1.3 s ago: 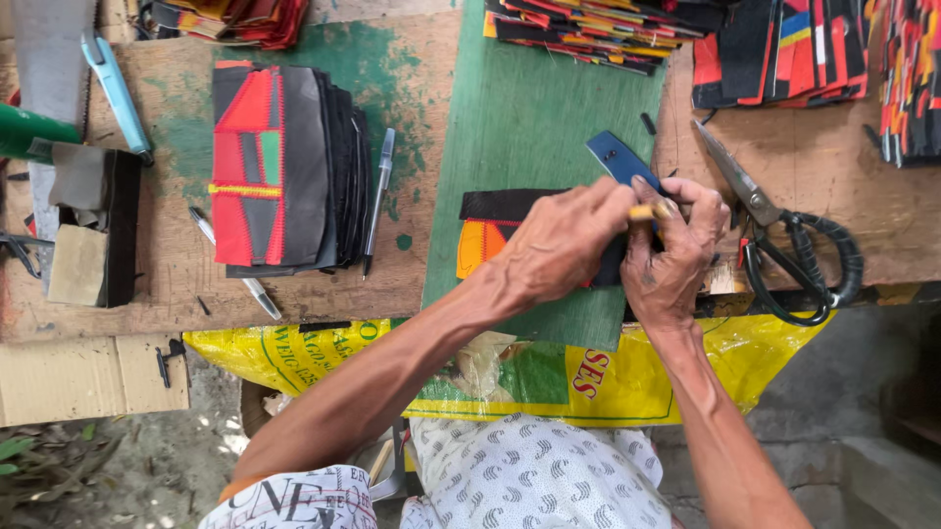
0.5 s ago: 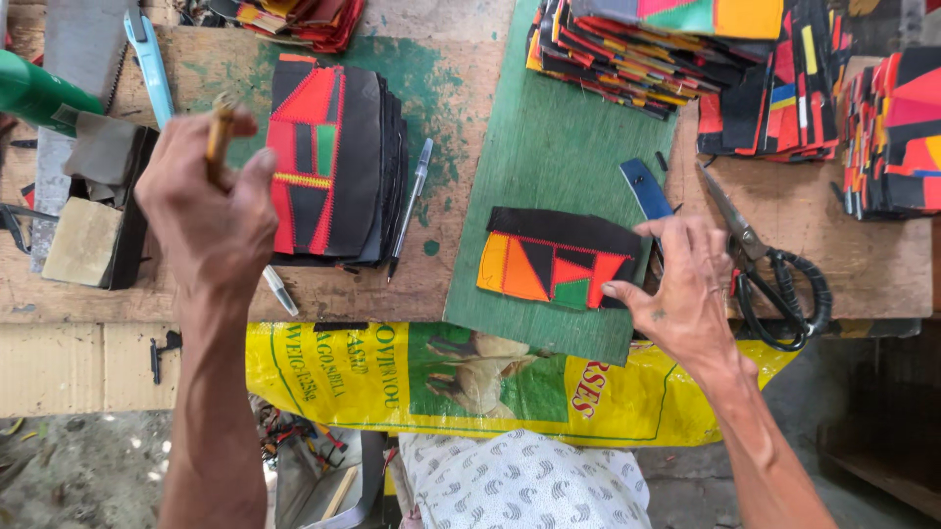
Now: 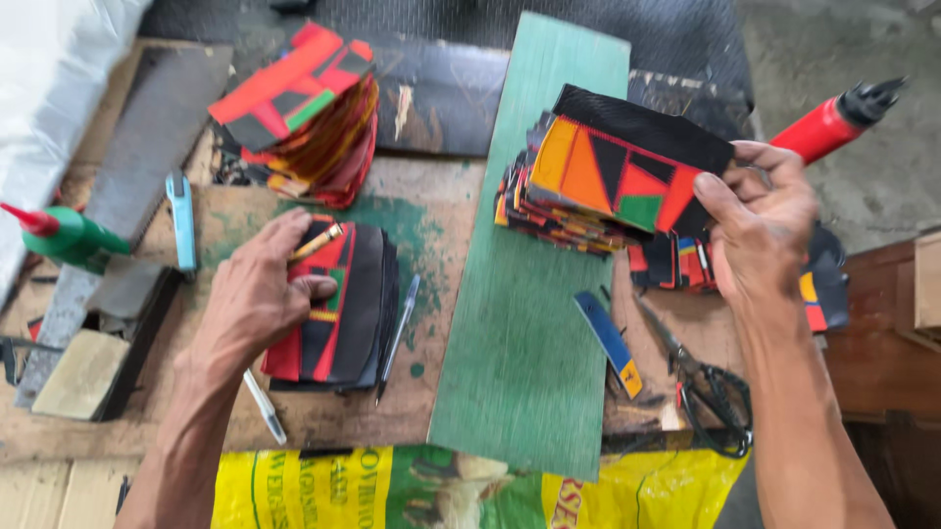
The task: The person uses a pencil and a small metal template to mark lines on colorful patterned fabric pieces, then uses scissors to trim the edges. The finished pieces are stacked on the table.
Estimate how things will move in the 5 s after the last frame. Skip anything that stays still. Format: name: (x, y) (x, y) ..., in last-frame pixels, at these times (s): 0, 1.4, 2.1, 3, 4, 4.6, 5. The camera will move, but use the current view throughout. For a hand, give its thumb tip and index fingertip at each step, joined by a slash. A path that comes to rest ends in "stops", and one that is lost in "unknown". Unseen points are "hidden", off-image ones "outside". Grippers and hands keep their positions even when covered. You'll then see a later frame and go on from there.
yellow pencil: (313, 244) (412, 362) (436, 334) (504, 315) stops
blue and yellow template: (609, 344) (623, 333) (646, 346) (530, 340) (532, 343) (534, 345) (525, 348)
patchwork piece with orange end: (629, 165) (578, 169) (578, 169) hidden hidden hidden hidden
red patchwork piece with yellow seam: (326, 304) (497, 383) (514, 378) stops
left hand: (336, 274)/(312, 204) (441, 379)/(437, 383) (466, 334)/(455, 316) (494, 337)/(493, 327) (496, 342)/(496, 333) (497, 346)/(493, 338) (482, 347)/(485, 337)
right hand: (700, 187)/(741, 149) (611, 363)/(624, 350) (672, 369)/(674, 346) (523, 415)/(518, 385) (510, 414)/(513, 392) (512, 411)/(516, 387) (512, 407)/(518, 368)

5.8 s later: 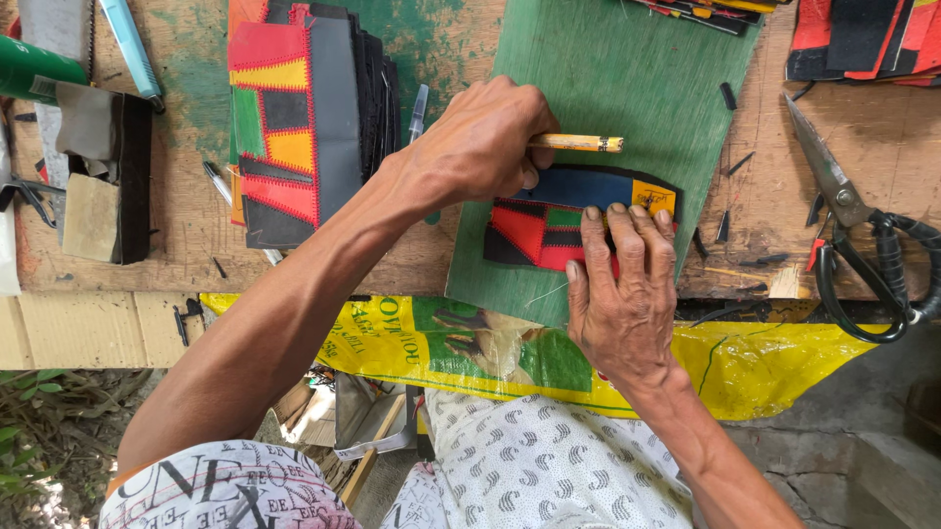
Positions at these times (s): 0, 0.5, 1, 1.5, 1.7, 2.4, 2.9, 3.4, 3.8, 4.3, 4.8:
yellow pencil: (566, 143) (567, 147) (577, 162) (572, 166) (569, 147) (652, 90) (745, 158) (753, 171) (757, 181) (748, 164) (659, 146)
blue and yellow template: (597, 190) (598, 191) (615, 191) (600, 195) (602, 194) (627, 191) (607, 197) stops
left hand: (518, 173)/(538, 156) (519, 174)/(533, 158) (526, 184)/(535, 165) (516, 185)/(525, 166) (520, 168)/(533, 143) (678, 139)/(680, 121) (688, 199)/(695, 189) (699, 191)/(728, 177) (708, 206)/(720, 196) (693, 177)/(745, 155) (623, 170)/(654, 146)
right hand: (571, 265)/(590, 213) (570, 265)/(589, 213) (570, 271)/(587, 199) (564, 254)/(566, 192) (561, 256)/(566, 192) (546, 264)/(555, 208) (547, 262)/(551, 205) (547, 259)/(557, 206) (545, 254)/(549, 190) (542, 271)/(553, 221) (546, 271)/(559, 217)

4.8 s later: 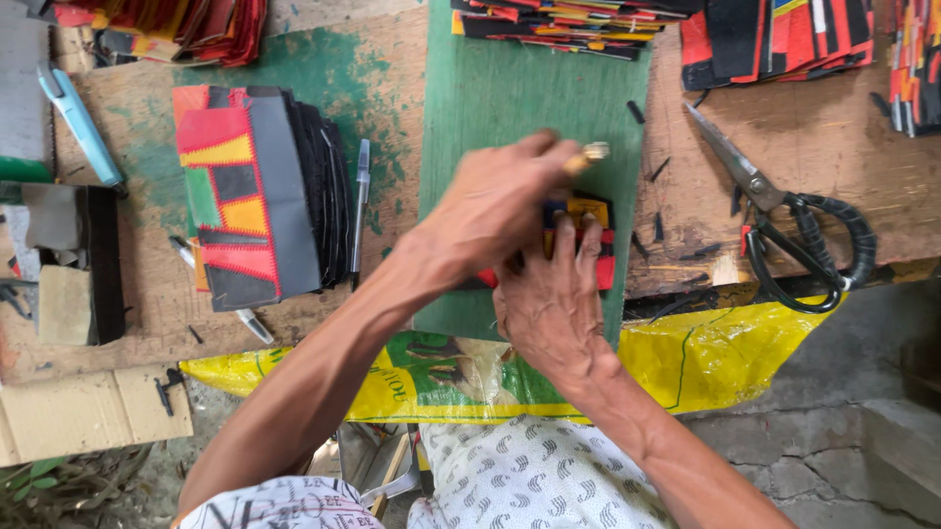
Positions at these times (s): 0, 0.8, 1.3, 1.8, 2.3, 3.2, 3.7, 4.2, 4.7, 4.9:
yellow pencil: (578, 162) (614, 133) (548, 153) (424, 207) (430, 202) (436, 190) (487, 224) (582, 156) (608, 164) (627, 180)
left hand: (551, 188)/(573, 162) (583, 183)/(602, 166) (529, 201)/(552, 157) (447, 210)/(442, 199) (450, 216)/(443, 206) (459, 215)/(459, 202) (485, 240)/(488, 214) (606, 196)/(596, 185) (609, 203)/(603, 182) (599, 208)/(607, 183)
right hand: (503, 290)/(505, 238) (503, 288)/(503, 230) (505, 292)/(501, 234) (512, 285)/(488, 220) (509, 285)/(485, 220) (513, 282)/(502, 224) (512, 287)/(503, 225) (510, 283)/(515, 233) (511, 284)/(518, 229) (511, 286)/(511, 235)

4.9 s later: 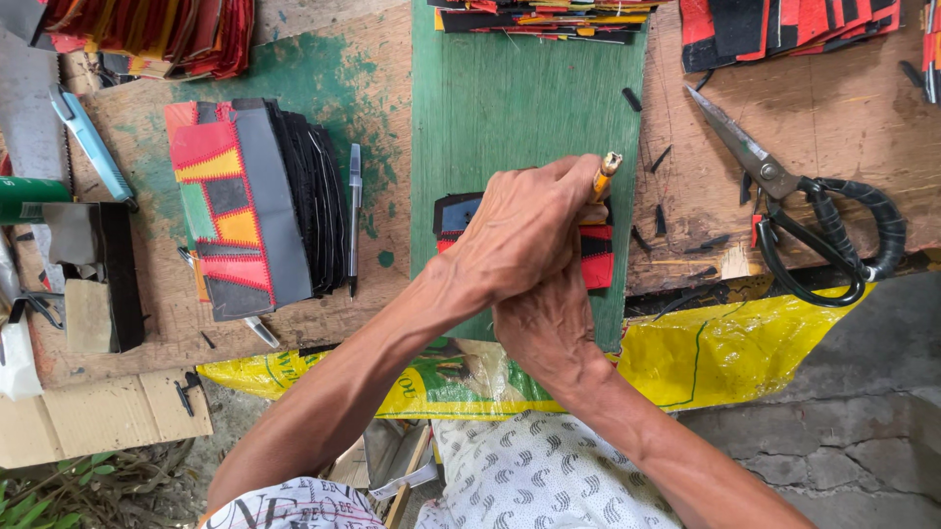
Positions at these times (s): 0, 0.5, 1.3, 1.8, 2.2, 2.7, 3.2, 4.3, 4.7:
yellow pencil: (603, 179) (595, 173) (361, 268) (366, 284) (366, 237) (376, 228) (464, 212) (598, 245) (454, 108)
blue and yellow template: (462, 215) (462, 215) (464, 258) (477, 219) (531, 192) (540, 182) (550, 182) (578, 171) (572, 230)
left hand: (577, 210)/(582, 184) (577, 216)/(593, 189) (404, 253)/(402, 246) (412, 276)/(405, 270) (412, 223)/(403, 221) (423, 212)/(411, 212) (467, 224)/(461, 214) (573, 243)/(592, 220) (413, 125)/(363, 66)
right hand: (500, 290)/(496, 240) (497, 295)/(497, 263) (499, 282)/(472, 239) (537, 219)/(517, 197) (579, 218)/(573, 185) (583, 216)/(575, 176) (596, 210)/(580, 175) (623, 206)/(597, 162) (787, 275)/(801, 240)

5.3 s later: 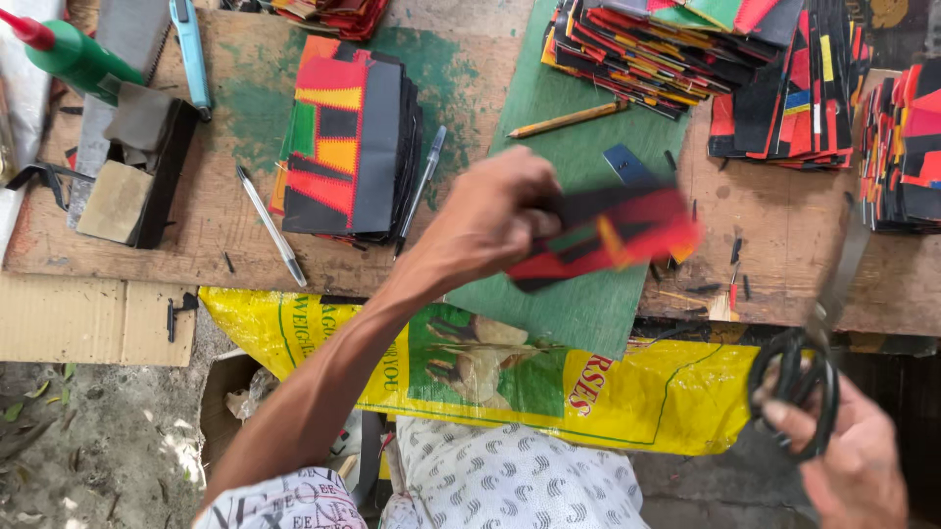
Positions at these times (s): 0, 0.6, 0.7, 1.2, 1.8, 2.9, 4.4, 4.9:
yellow pencil: (569, 119) (569, 119) (569, 119) (569, 119) (569, 119) (569, 119) (569, 119) (583, 105)
black-handled scissors: (818, 326) (605, 387) (597, 384) (597, 368) (597, 369) (612, 360) (759, 279) (754, 260)
red patchwork piece with yellow seam: (600, 235) (509, 237) (514, 247) (520, 266) (525, 269) (543, 296) outside outside
left hand: (540, 229)/(549, 200) (540, 274)/(537, 244) (541, 279)/(544, 256) (549, 296)/(561, 279) (551, 294)/(563, 280) (566, 333)/(577, 315) (594, 104)/(590, 93) (556, 148)/(560, 116)
right hand: (774, 408)/(778, 371) (565, 425)/(569, 410) (558, 416)/(567, 400) (556, 391)/(565, 381) (570, 392)/(569, 403) (576, 381)/(573, 391) (761, 323)/(809, 308) (749, 303)/(799, 284)

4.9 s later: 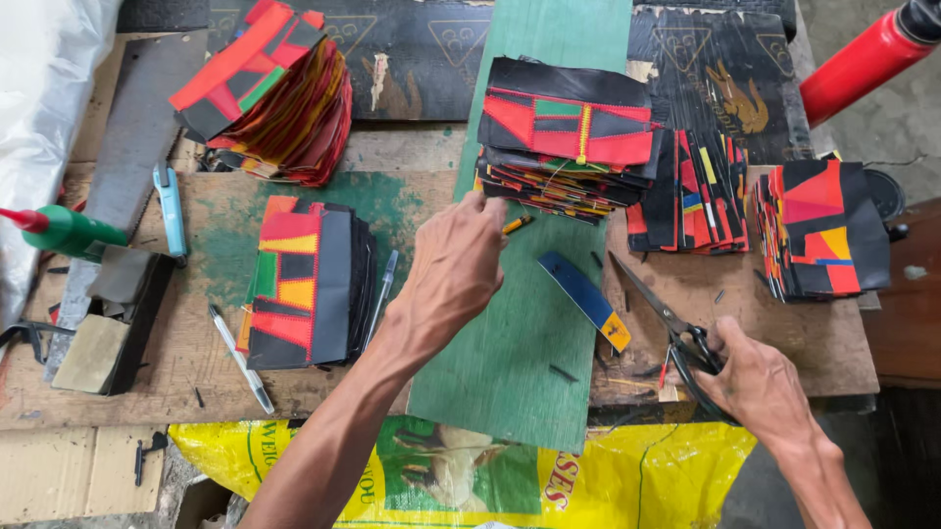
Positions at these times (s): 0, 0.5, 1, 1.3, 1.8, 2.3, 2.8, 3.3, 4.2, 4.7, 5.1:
yellow pencil: (507, 229) (495, 242) (290, 239) (307, 221) (303, 235) (412, 293) (430, 310) (427, 243) (466, 291) stops
blue and yellow template: (585, 300) (585, 300) (576, 309) (583, 308) (592, 314) (625, 354) (605, 356) (496, 227) (505, 317) stops
patchwork piece with two yellow patches: (300, 282) (300, 282) (279, 322) (292, 308) (293, 315) (494, 327) (505, 337) stops
left hand: (486, 264)/(484, 241) (470, 263)/(476, 249) (294, 287)/(275, 227) (299, 278)/(280, 209) (293, 266)/(276, 243) (437, 310)/(429, 312) (431, 326)/(428, 311) (448, 258)/(445, 243) (468, 309)/(471, 299) stops
right hand: (684, 370)/(717, 347) (681, 363)/(703, 344) (601, 334)/(608, 307) (604, 335)/(611, 305) (609, 336)/(623, 323) (643, 392)/(642, 384) (638, 363)/(645, 349) (527, 382)/(549, 290) (523, 386)/(509, 356) (523, 396)/(507, 349) (525, 394)/(507, 347)

